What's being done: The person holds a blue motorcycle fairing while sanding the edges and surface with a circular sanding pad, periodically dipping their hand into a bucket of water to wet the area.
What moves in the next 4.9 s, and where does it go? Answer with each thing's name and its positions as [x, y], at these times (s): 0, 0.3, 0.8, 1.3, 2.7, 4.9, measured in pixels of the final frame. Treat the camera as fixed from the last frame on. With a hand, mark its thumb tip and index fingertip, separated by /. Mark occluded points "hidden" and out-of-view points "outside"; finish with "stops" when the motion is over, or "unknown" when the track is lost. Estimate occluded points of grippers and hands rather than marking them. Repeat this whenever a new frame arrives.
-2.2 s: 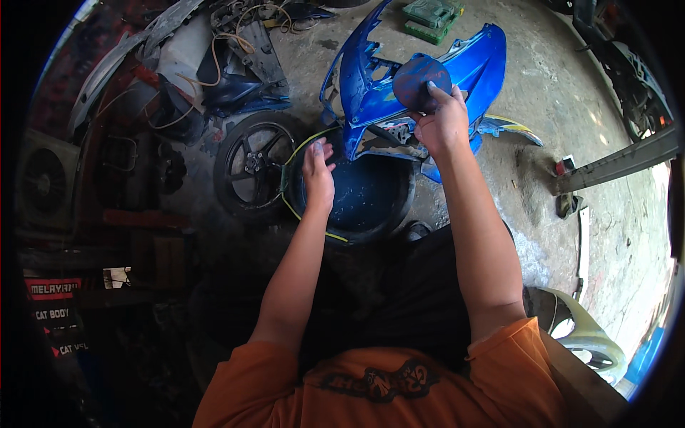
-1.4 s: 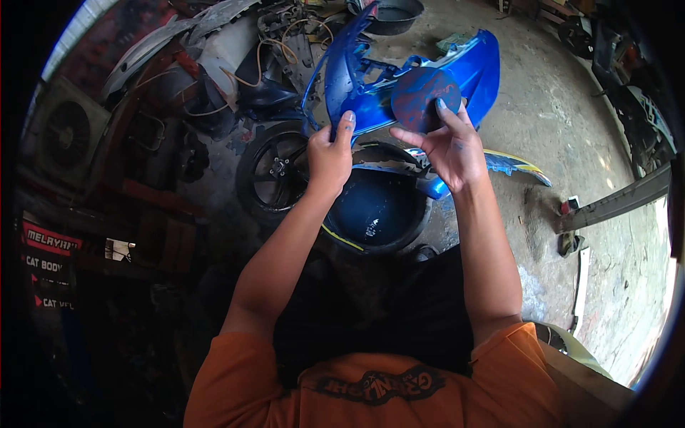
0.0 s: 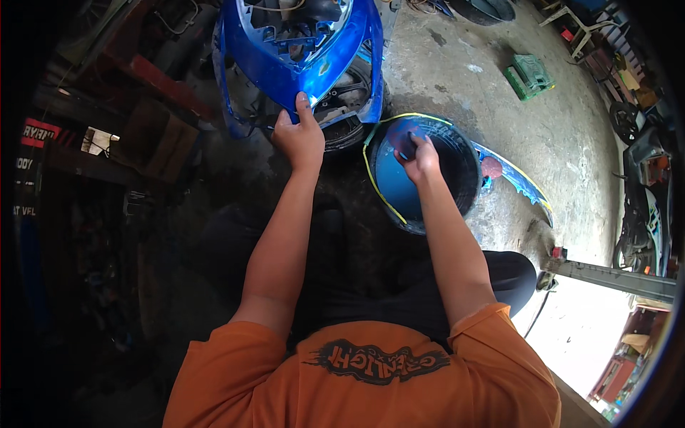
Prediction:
blue motorcycle fairing: [298, 66] [286, 73] [295, 85] [289, 95] [278, 105] [299, 100]
round blue and red sanding pad: [406, 137] [393, 137] [385, 138] stops
left hand: [302, 92]/[303, 102] [291, 94]/[291, 104] [303, 107]/[302, 117] [293, 116]/[294, 129] [280, 126]/[285, 137] [299, 124]/[319, 131]
right hand: [411, 135]/[413, 129] [394, 134]/[398, 129] [402, 138]/[399, 141] [422, 173]/[416, 178] [395, 192]/[395, 191] [334, 43]/[327, 56]

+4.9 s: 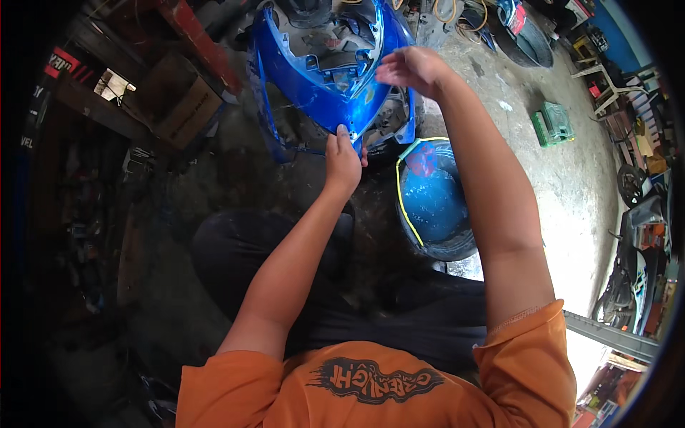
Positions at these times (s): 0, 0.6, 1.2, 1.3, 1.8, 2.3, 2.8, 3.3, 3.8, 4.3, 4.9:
blue motorcycle fairing: [345, 98] [337, 103] [340, 101] [342, 101] [346, 104] [338, 107] [336, 103] [342, 100] [343, 102] [340, 98] [359, 58]
round blue and red sanding pad: [422, 159] [422, 159] [422, 159] [422, 159] [422, 159] [422, 159] [422, 159] [422, 159] [422, 159] [422, 159] [523, 176]
left hand: [338, 124]/[357, 136] [332, 128]/[349, 137] [332, 127]/[347, 140] [335, 125]/[351, 139] [340, 129]/[354, 145] [335, 128]/[348, 141] [350, 128]/[343, 132] [361, 125]/[349, 122] [348, 124]/[350, 132] [343, 121]/[345, 126] [356, 98]/[358, 107]
right hand: [394, 51]/[382, 62] [443, 186]/[437, 190] [431, 194]/[423, 200] [437, 181]/[430, 190] [414, 33]/[403, 39] [446, 181]/[441, 191] [424, 196]/[418, 201] [394, 62]/[383, 71] [457, 147]/[456, 150] [424, 159]/[420, 160] [508, 165]/[506, 156]

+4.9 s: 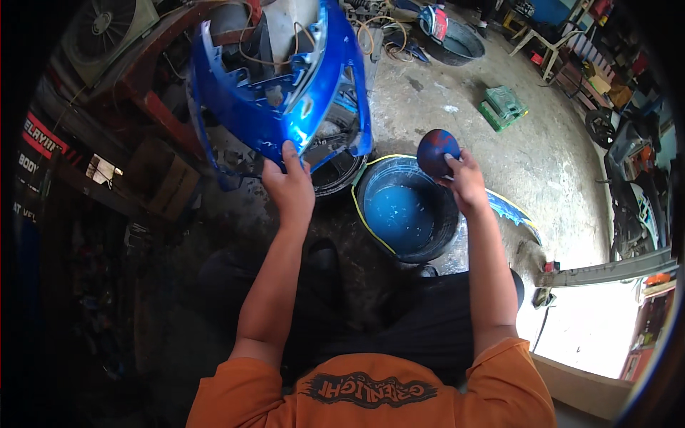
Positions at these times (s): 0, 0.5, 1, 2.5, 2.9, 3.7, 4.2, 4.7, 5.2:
blue motorcycle fairing: [284, 111] [415, 137] [445, 126] [416, 186] [414, 176] [427, 176] [431, 183] [411, 202] [397, 207]
round blue and red sanding pad: [438, 153] [545, 187] [549, 192] [481, 194] [451, 179] [488, 155] [476, 176] [470, 186] [456, 162]
left hand: [288, 142]/[295, 149] [415, 177]/[415, 182] [449, 163]/[443, 165] [425, 214]/[420, 212] [429, 200]/[425, 201] [437, 203]/[433, 202] [430, 210]/[432, 210] [405, 233]/[409, 229] [389, 242]/[393, 233]
right hand: [445, 155]/[443, 149] [543, 192]/[541, 183] [540, 192]/[537, 185] [463, 190]/[468, 184] [438, 180]/[444, 166] [462, 191]/[452, 171] [457, 221]/[446, 198] [450, 227]/[438, 203] [444, 205]/[434, 179]

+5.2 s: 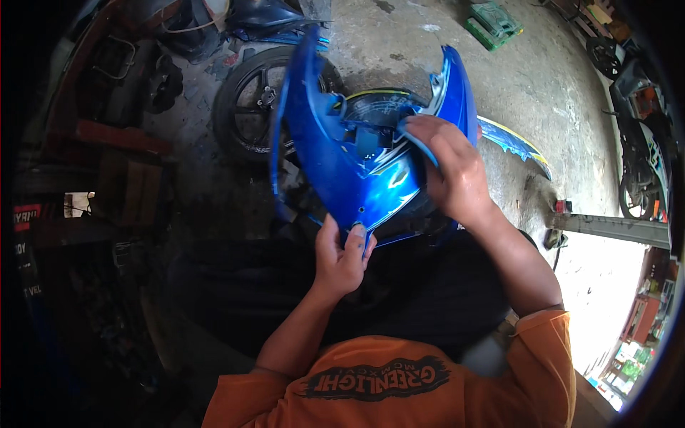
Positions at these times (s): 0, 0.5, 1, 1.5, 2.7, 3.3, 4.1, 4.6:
blue motorcycle fairing: [364, 171] [390, 154] [392, 152] [391, 156] [392, 150] stops
round blue and red sanding pad: [420, 141] [409, 177] [405, 192] [423, 169] [443, 150] [444, 147] [425, 154] [393, 189]
left hand: [359, 222]/[364, 206] [386, 198]/[388, 185] [382, 196]/[372, 172] [383, 200]/[366, 175] [385, 195]/[368, 169] [380, 193]/[369, 169] [384, 194]/[371, 171] [374, 191]/[366, 168]
right hand: [431, 161]/[410, 128] [428, 193]/[412, 170] [433, 187]/[423, 168] [440, 185]/[423, 163] [450, 166]/[438, 144] [445, 164]/[433, 144] [444, 173]/[427, 151] [422, 201]/[400, 188]

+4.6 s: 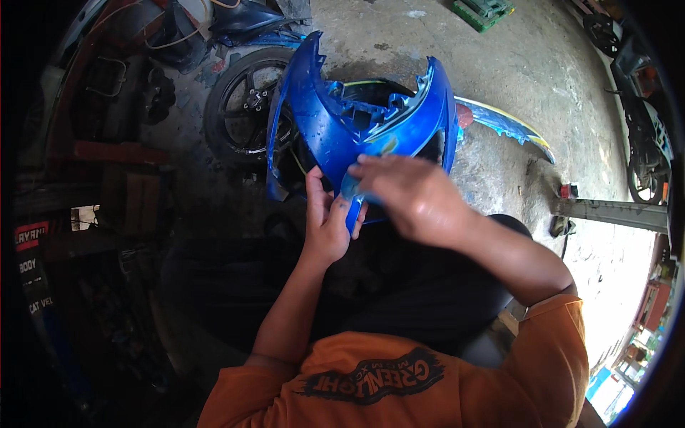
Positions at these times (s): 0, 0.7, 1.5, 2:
round blue and red sanding pad: [359, 184] [384, 144] [364, 201] [432, 125]
right hand: [393, 195]/[364, 183] [409, 163]/[390, 139] [391, 215]/[371, 196] [443, 141]/[431, 125]

